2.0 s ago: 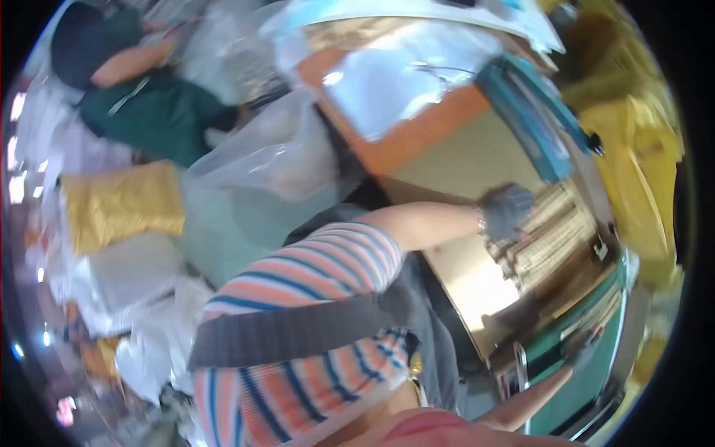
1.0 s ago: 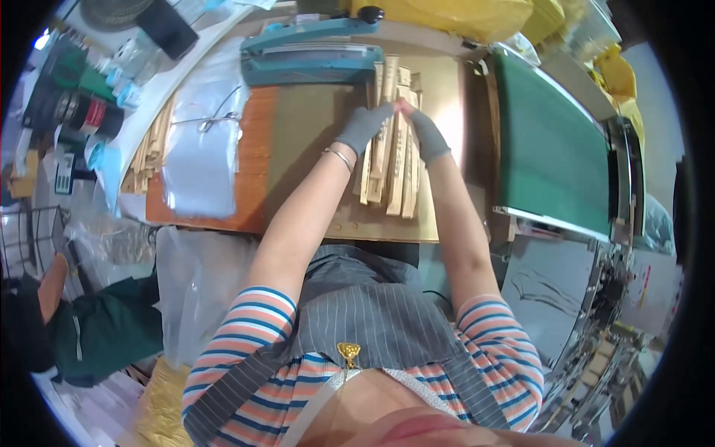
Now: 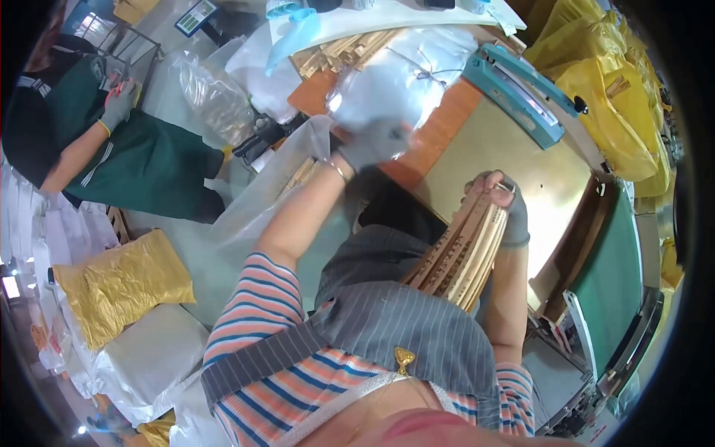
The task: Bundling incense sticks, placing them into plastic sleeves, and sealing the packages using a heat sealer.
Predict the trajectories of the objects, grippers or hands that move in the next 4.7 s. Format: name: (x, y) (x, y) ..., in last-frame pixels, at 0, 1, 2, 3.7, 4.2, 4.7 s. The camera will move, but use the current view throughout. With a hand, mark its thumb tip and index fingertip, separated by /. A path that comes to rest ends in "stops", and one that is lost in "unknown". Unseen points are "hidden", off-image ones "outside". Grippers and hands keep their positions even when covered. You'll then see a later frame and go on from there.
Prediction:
bundle of paper-wrapped sticks: (467, 248) (467, 280) (546, 185) (488, 144) (469, 139) (469, 139)
clear plastic sleeve: hidden (502, 175) (552, 179) (491, 139) (468, 139) (468, 139)
clear plastic sleeve: hidden hidden hidden hidden (381, 110) (478, 178)
left hand: (413, 149)/(405, 144) (516, 231)/(503, 220) (549, 114)/(544, 110) (499, 120)/(493, 121) (372, 114)/(364, 112) (485, 165)/(487, 180)
right hand: (496, 191)/(487, 188) (521, 206)/(503, 183) (602, 180)/(598, 174) (526, 179)/(541, 174) (499, 232)/(518, 221) (497, 186)/(495, 192)

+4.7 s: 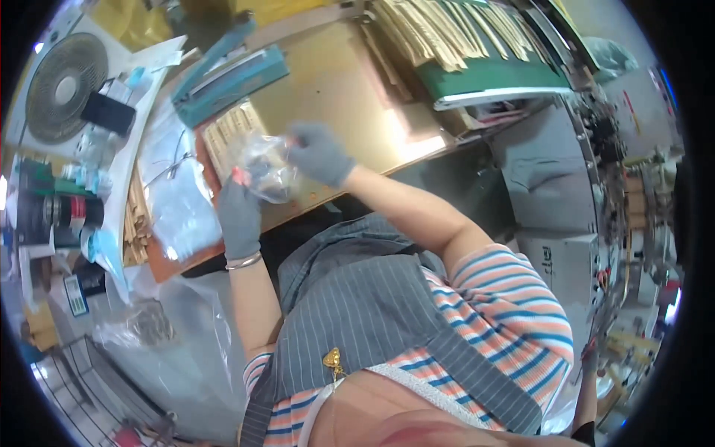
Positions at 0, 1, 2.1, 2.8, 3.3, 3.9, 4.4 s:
bundle of paper-wrapped sticks: hidden (344, 77) (344, 77) (345, 86) (352, 90) (346, 90) (334, 54)
clear plastic sleeve: (266, 168) (144, 165) (287, 100) (280, 102) (285, 106) (282, 104) (251, 77)
left hand: (249, 162)/(268, 163) (153, 152)/(147, 162) (328, 91)/(309, 83) (330, 96)/(311, 85) (333, 105)/(313, 88) (321, 63)/(309, 78) (340, 92)/(298, 49)
right hand: (287, 149)/(297, 150) (327, 157)/(328, 134) (374, 163)/(383, 142) (408, 127)/(413, 104) (496, 37)/(508, 41) (340, 55)/(367, 55) (340, 76)/(333, 49)

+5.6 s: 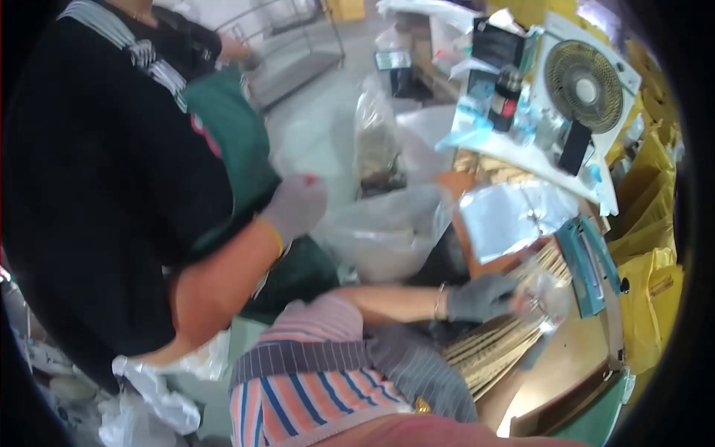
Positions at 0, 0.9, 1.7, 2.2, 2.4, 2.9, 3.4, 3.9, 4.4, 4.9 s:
bundle of paper-wrapped sticks: (547, 266) (547, 266) (547, 266) (547, 266) (547, 266) (547, 266) (495, 308) (376, 239) (377, 257) hidden
bundle of paper-wrapped sticks: (503, 341) (587, 331) (574, 354) (548, 304) (546, 291) (548, 295) (508, 300) (379, 229) (377, 243) (381, 227)
clear plastic sleeve: (547, 266) (547, 266) (547, 266) (547, 266) (547, 266) (547, 266) (495, 308) (376, 239) (377, 257) hidden
clear plastic sleeve: (542, 299) (588, 330) (578, 353) (553, 301) (548, 290) (549, 294) (508, 300) (379, 229) (377, 243) (381, 227)
large translucent plastic bag: (389, 232) (389, 232) (389, 232) (389, 232) (389, 232) (389, 232) (389, 232) (373, 247) (365, 248) (372, 236)
left hand: (517, 308)/(512, 298) (602, 285)/(597, 284) (612, 332)/(616, 325) (570, 287)/(561, 286) (560, 270)/(554, 269) (522, 261)/(518, 251) (516, 283)/(515, 275) (329, 232)/(327, 243) (320, 228)/(326, 240) (308, 214)/(304, 225)
right hand: (544, 359)/(536, 355) (616, 351)/(615, 349) (592, 354)/(594, 364) (631, 252)/(633, 261) (617, 271)/(619, 281) (606, 289)/(606, 297) (516, 317)/(510, 298) (390, 241)/(393, 216) (384, 263)/(384, 242) (426, 234)/(418, 206)

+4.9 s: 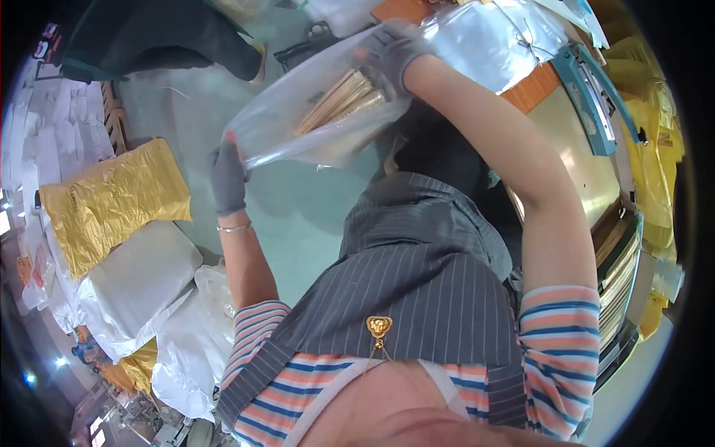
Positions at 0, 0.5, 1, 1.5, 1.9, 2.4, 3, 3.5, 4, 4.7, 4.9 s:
bundle of paper-wrapped sticks: hidden (600, 222) (600, 222) (600, 222) (600, 222) (593, 202) (597, 210) (597, 210) (607, 217) (638, 200) (635, 212)
large translucent plastic bag: (324, 110) (327, 85) stops
left hand: (234, 138)/(238, 149) (278, 65)/(252, 56) (458, 56)/(445, 49) (440, 85)/(433, 80) (523, 120)/(521, 112) (576, 165)/(578, 149) (568, 177)/(575, 155) (569, 169)/(575, 151) (588, 181)/(581, 158) (601, 199)/(614, 171) (587, 207)/(608, 174)
right hand: (394, 81)/(366, 51) (523, 146)/(542, 138) (520, 165)/(537, 151) (518, 165)/(535, 151) (521, 163)/(538, 151) (595, 200)/(601, 216) (605, 306)/(602, 325) (602, 310)/(604, 321) (615, 217)/(615, 227) (609, 196)/(613, 180) (604, 207)/(627, 187)

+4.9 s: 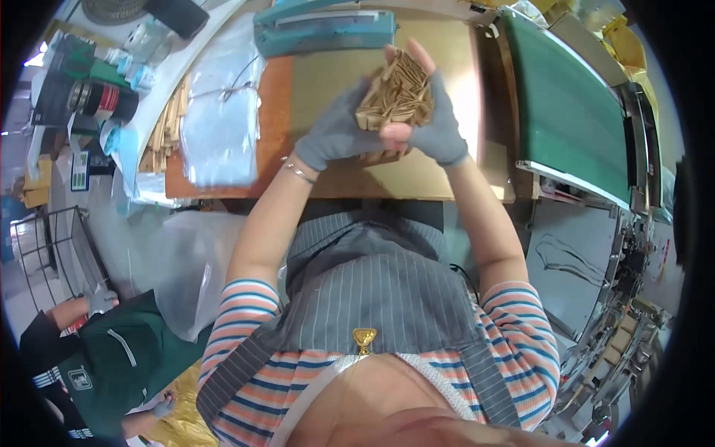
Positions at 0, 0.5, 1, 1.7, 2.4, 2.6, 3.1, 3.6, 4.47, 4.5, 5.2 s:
bundle of paper-wrapped sticks: (397, 95) (348, 226) (340, 220) (379, 211) (394, 79) (383, 100) (344, 98) (333, 77) (301, 113) stops
clear plastic sleeve: hidden hidden (230, 141) (368, 145) (394, 75) (387, 91) (346, 89) (333, 75) (301, 113) stops
left hand: (396, 136)/(384, 72) (299, 167)/(303, 160) (251, 127)/(260, 127) (370, 214)/(353, 211) (340, 34)/(337, 35) (346, 28)/(356, 25) (355, 83)/(352, 75) (329, 53)/(331, 60) (249, 127)/(237, 126) (243, 136)/(232, 135) (221, 163)/(219, 163)
right hand: (390, 127)/(411, 48) (345, 148)/(329, 152) (329, 145)/(308, 126) (409, 171)/(369, 172) (460, 40)/(464, 35) (459, 28)/(469, 11) outside outside/(379, 2) (406, 158)/(425, 129) (404, 157)/(421, 128) (392, 143)/(395, 137)

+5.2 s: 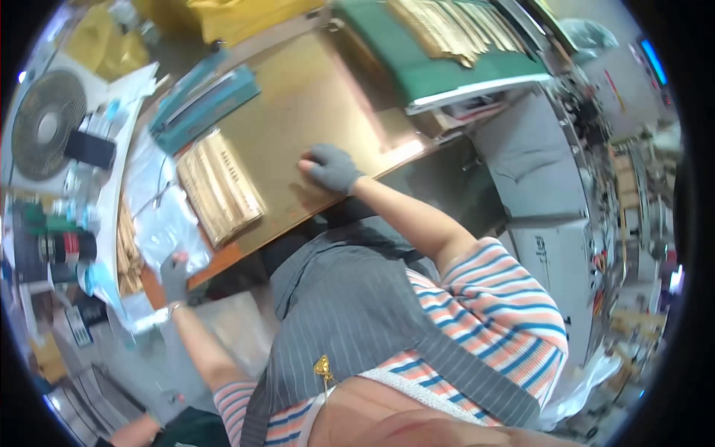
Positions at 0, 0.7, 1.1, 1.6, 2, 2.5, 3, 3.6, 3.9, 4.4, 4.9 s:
bundle of paper-wrapped sticks: hidden hidden (340, 74) (327, 81) (309, 90) (312, 79) (316, 81) (314, 97) (317, 96) (324, 88) (282, 100)
clear plastic sleeve: (173, 237) (266, 177) (208, 170) (223, 156) (246, 122) (243, 135) (246, 137) (244, 123) (249, 122) (264, 129) (239, 116)
left hand: (183, 254)/(183, 255) (216, 184)/(228, 165) (240, 151)/(234, 138) (269, 135)/(251, 133) (298, 111)/(278, 102) (305, 120)/(291, 107) (309, 124)/(285, 99) (308, 128)/(278, 107) (314, 129)/(284, 106) (316, 86)/(287, 93) (286, 92)/(271, 86)
right hand: (304, 165)/(306, 159) (284, 148)/(292, 149) (311, 186)/(316, 171) (323, 74)/(351, 47) (299, 65)/(315, 54) (211, 99)/(224, 84) (231, 101)/(251, 82) (469, 31)/(495, 28) (471, 34)/(480, 30) (335, 52)/(353, 51) (284, 90)/(280, 91)

